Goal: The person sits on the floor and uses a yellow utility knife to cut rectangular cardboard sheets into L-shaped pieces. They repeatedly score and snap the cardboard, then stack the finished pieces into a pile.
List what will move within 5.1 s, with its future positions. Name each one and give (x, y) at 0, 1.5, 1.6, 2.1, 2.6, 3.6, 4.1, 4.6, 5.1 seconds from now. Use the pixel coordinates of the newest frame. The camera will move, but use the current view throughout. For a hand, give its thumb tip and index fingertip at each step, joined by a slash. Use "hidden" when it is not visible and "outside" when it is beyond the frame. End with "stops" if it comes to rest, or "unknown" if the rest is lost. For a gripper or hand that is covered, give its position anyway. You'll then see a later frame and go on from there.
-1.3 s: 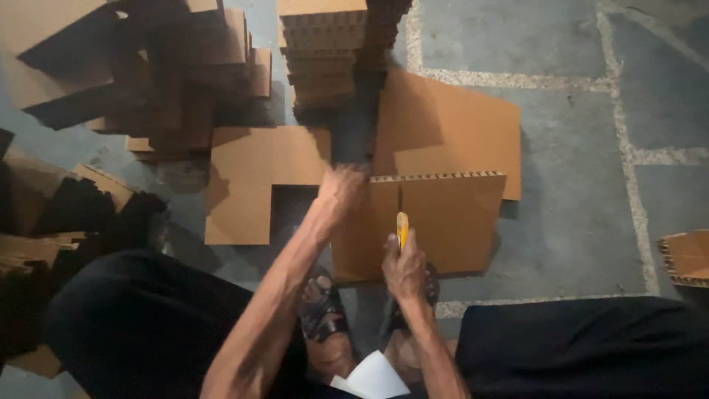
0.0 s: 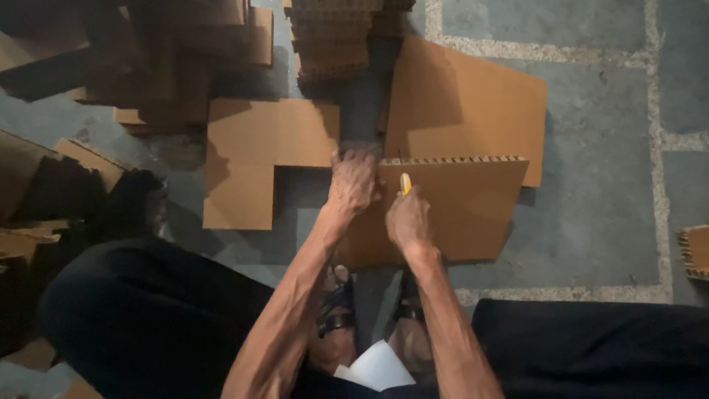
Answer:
yellow utility knife: (407, 185) (436, 268) (495, 257) (547, 165) (484, 188) (413, 207) (406, 193) (403, 225) (398, 243)
brown cardboard sheet: (432, 211) (422, 201) (446, 176) (435, 169) (439, 216) (436, 217) (433, 216) (433, 219) (425, 213)
left hand: (379, 186)/(373, 158) (393, 171)/(393, 150) (391, 167)/(387, 144) (375, 168)/(303, 135) (395, 185)/(387, 173) (390, 181)/(381, 171) (387, 181)/(379, 176) (411, 186)/(403, 171) (404, 177)/(394, 163)
right hand: (400, 189)/(407, 193) (430, 270)/(440, 274) (467, 253)/(477, 254) (534, 185)/(530, 157) (457, 193)/(480, 180) (409, 213)/(413, 209) (401, 203)/(409, 204) (400, 235)/(408, 230) (396, 249)/(409, 243)

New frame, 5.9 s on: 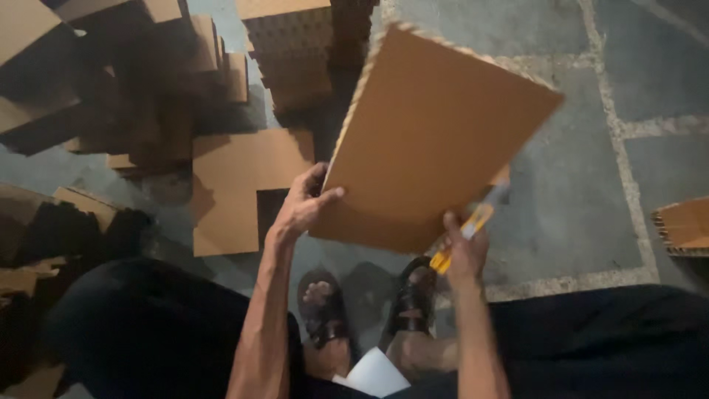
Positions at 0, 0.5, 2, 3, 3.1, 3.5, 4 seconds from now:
yellow utility knife: (468, 231) (437, 219) (382, 209) (384, 224) (382, 238) (382, 239) (396, 262)
brown cardboard sheet: (427, 144) (376, 181) (377, 181) (377, 182) (377, 185) (377, 179) (356, 137)
left hand: (344, 190)/(342, 172) (324, 147)/(318, 154) (324, 151)/(319, 165) (324, 155)/(320, 166) (323, 155)/(318, 165) (322, 156)/(318, 165) (308, 142)/(298, 160)
right hand: (446, 213)/(458, 213) (423, 216)/(433, 212) (376, 210)/(384, 209) (380, 233)/(385, 235) (378, 241)/(384, 241) (376, 260)/(383, 255) (391, 271)/(398, 275)

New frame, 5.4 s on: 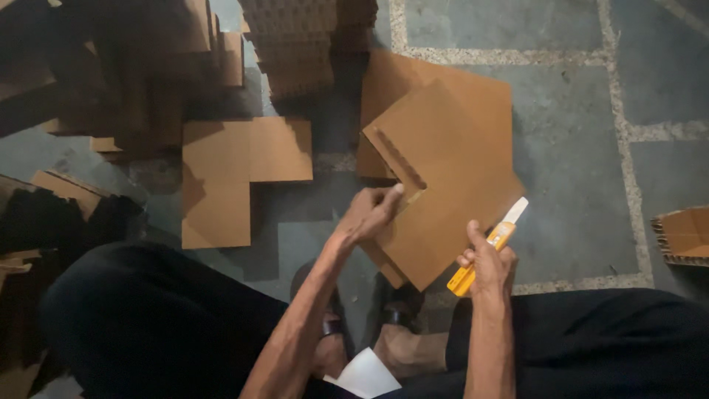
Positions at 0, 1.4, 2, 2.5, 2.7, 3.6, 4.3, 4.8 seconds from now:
yellow utility knife: (491, 244) (446, 219) (430, 224) (443, 212) (445, 208) (392, 203) (392, 200) (386, 233)
brown cardboard sheet: (452, 177) (223, 162) stops
brown cardboard sheet: (465, 89) (465, 89) (480, 85) (509, 102) (474, 164) (406, 204) (408, 204) (418, 202)
left hand: (401, 188)/(392, 208) (372, 190)/(360, 188) (403, 108)/(398, 71) (403, 118)/(405, 105) (385, 152)/(392, 140) (365, 186)/(366, 165) (366, 192)/(363, 168) (382, 183)/(371, 169)
right hand: (473, 224)/(477, 232) (426, 207)/(429, 204) (416, 211)/(417, 209) (428, 206)/(424, 212) (432, 209)/(428, 214) (384, 209)/(390, 206) (390, 207)/(388, 212) (380, 249)/(386, 246)

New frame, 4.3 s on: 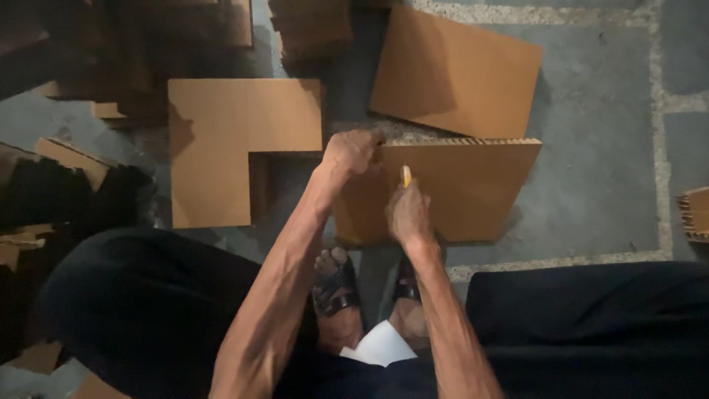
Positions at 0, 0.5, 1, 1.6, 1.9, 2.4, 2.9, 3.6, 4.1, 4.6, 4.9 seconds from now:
yellow utility knife: (407, 177) (399, 212) (394, 221) (524, 246) (591, 185) (473, 152) (417, 194) (407, 167) (403, 208) (399, 221) (399, 225)
brown cardboard sheet: (432, 191) (434, 190) (430, 189) (501, 145) (474, 150) (446, 205) (438, 196) (437, 190) (441, 193) (437, 193) (434, 195)
left hand: (379, 169)/(375, 143) (396, 159)/(385, 144) (399, 161)/(393, 144) (393, 157)/(392, 137) (365, 138)/(304, 107) (388, 186)/(392, 157) (381, 178)/(385, 152) (382, 179)/(384, 150) (382, 179)/(383, 151) (405, 166)/(402, 148) (403, 168)/(404, 144)
right hand: (404, 185)/(401, 191) (392, 228)/(398, 225) (389, 236)/(398, 233) (504, 212)/(527, 213) (552, 199)/(573, 176) (452, 167)/(475, 143) (411, 199)/(417, 192) (402, 176)/(410, 177) (399, 219)/(406, 217) (395, 236)/(406, 231) (397, 238)/(407, 234)

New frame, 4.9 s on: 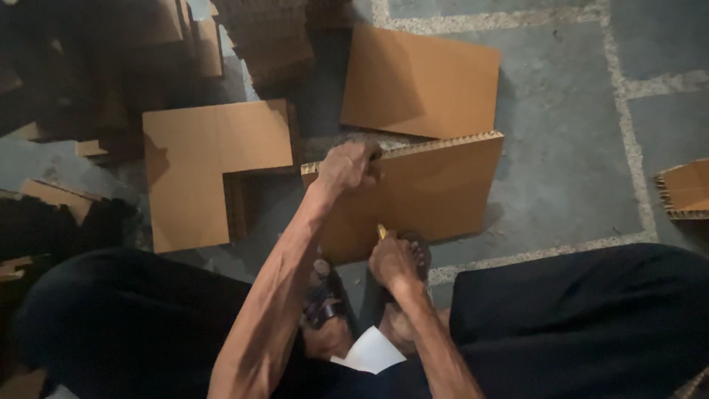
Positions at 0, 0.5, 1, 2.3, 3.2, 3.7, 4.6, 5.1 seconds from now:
yellow utility knife: (382, 232) (488, 210) (421, 213) (390, 196) (387, 229) (385, 238) (395, 275) (400, 279)
brown cardboard sheet: (405, 197) (436, 131) (383, 173) (383, 171) (381, 173) (378, 174) (373, 130) (349, 105)
left hand: (380, 177)/(378, 154) (358, 183)/(356, 154) (329, 140)/(322, 149) (327, 136)/(322, 147) (325, 143)/(321, 153) (326, 144)/(316, 153) (335, 138)/(316, 151) (309, 119)/(292, 129)
right hand: (381, 244)/(392, 240) (469, 191)/(484, 190) (412, 212)/(417, 208) (385, 200)/(394, 192) (384, 237)/(389, 235) (382, 239)/(389, 241) (372, 217)/(373, 239) (379, 218)/(391, 233)

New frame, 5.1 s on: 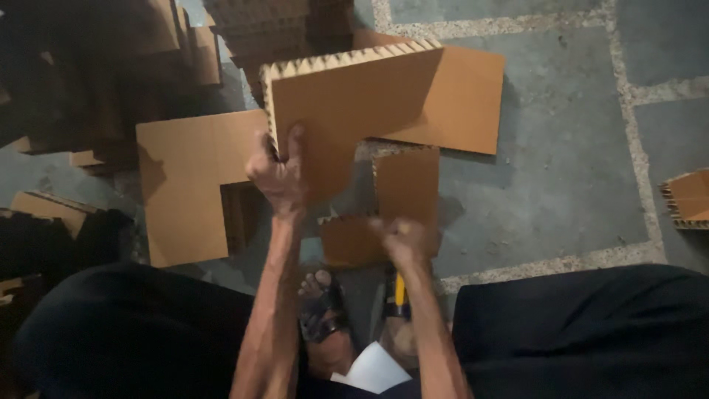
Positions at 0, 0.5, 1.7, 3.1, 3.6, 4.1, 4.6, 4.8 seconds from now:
yellow utility knife: (399, 286) (515, 251) (465, 243) (408, 256) (418, 231) (415, 241) (388, 240) (418, 229)
brown cardboard sheet: (346, 109) (461, 176) (418, 143) (181, 165) stops
L-shaped cardboard piece: (401, 213) (401, 213) (361, 185) hidden hidden hidden hidden hidden
brown cardboard sheet: (456, 98) (456, 98) hidden (460, 67) (454, 98) (465, 125) (461, 164) (442, 185)
left hand: (304, 126)/(286, 135) (359, 145)/(350, 140) (399, 195)/(384, 169) (406, 87)/(409, 23) (392, 111)/(393, 72) (383, 151)/(380, 125) (391, 140)/(394, 123) (375, 149)/(377, 135)
right hand: (377, 223)/(389, 238) (493, 201)/(509, 207) (461, 191)/(458, 192) (403, 224)/(397, 224) (412, 219)/(420, 217) (411, 227)/(419, 221) (376, 236)/(374, 232) (408, 222)/(418, 212)

